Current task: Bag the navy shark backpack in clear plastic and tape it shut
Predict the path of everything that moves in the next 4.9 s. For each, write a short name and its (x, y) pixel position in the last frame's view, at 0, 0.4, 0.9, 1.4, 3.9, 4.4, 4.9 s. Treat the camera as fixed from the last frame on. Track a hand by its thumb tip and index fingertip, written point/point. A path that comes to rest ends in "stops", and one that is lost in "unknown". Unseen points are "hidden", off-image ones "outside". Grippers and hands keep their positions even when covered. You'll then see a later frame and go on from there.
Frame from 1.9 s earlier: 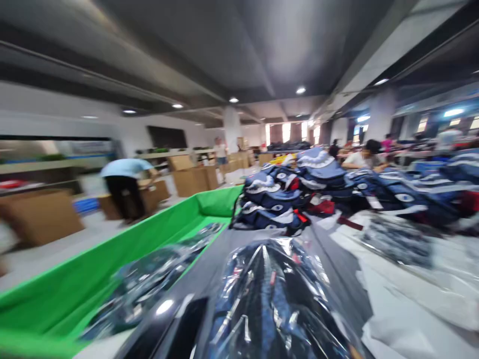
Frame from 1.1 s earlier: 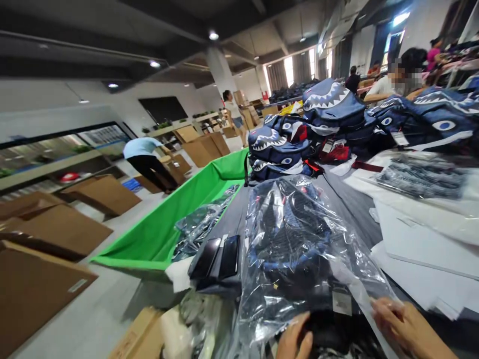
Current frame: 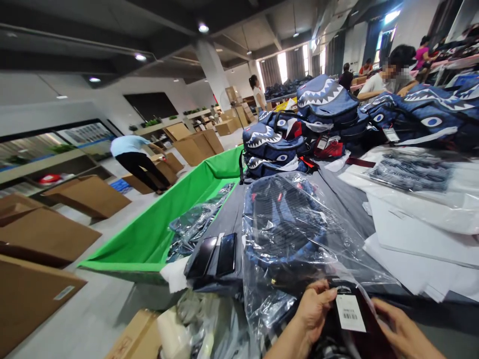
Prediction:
navy shark backpack in clear plastic bag: (284, 227) (283, 225) (293, 200) (284, 211) (291, 229) (286, 231) (287, 228)
left hand: (339, 291)/(335, 289) (343, 290)/(334, 303) unknown
right hand: (364, 314)/(359, 312) (381, 304)/(372, 315) (379, 282)/(380, 281) (393, 331)/(387, 316) unknown

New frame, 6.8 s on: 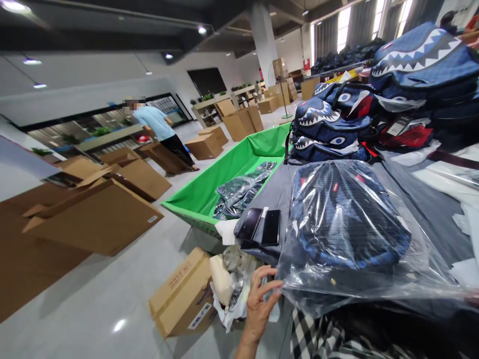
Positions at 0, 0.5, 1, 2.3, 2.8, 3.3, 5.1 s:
left hand: (279, 293)/(280, 283) (275, 258)/(278, 262) (363, 289)/(342, 266) (350, 258)/(337, 265) unknown

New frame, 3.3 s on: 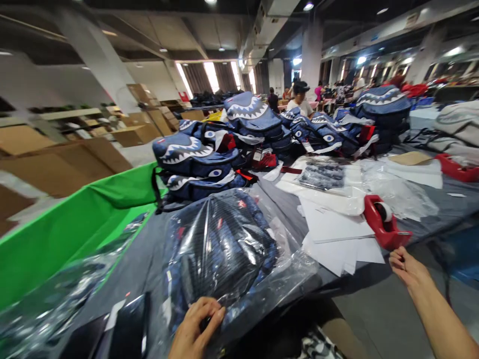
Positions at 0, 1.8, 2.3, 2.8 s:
left hand: (228, 306)/(221, 324) (193, 330)/(191, 341) unknown

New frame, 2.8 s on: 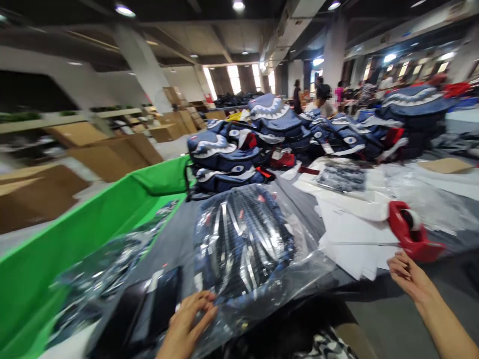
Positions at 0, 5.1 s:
navy shark backpack in clear plastic bag: (243, 244) (70, 277)
navy shark backpack with checkered straps: (221, 152) (225, 245)
left hand: (219, 304)/(215, 312) (196, 224)/(196, 229)
right hand: (401, 245)/(411, 265) (204, 231)/(215, 236)

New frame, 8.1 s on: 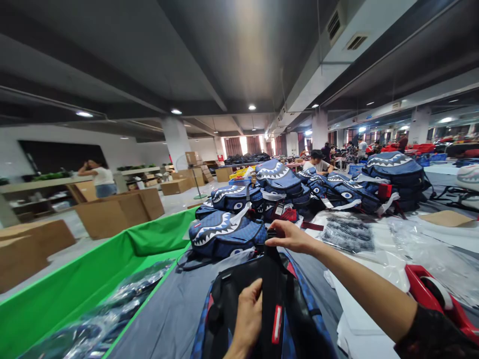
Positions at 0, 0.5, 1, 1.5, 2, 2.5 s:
navy shark backpack with checkered straps: (258, 314) (272, 341) (260, 305) (262, 311) outside (272, 329)
right hand: (261, 247)/(266, 239) (263, 268)/(262, 254) (264, 276)/(263, 263) (271, 283)/(265, 271) (274, 285)/(271, 282) (267, 269)/(266, 266)

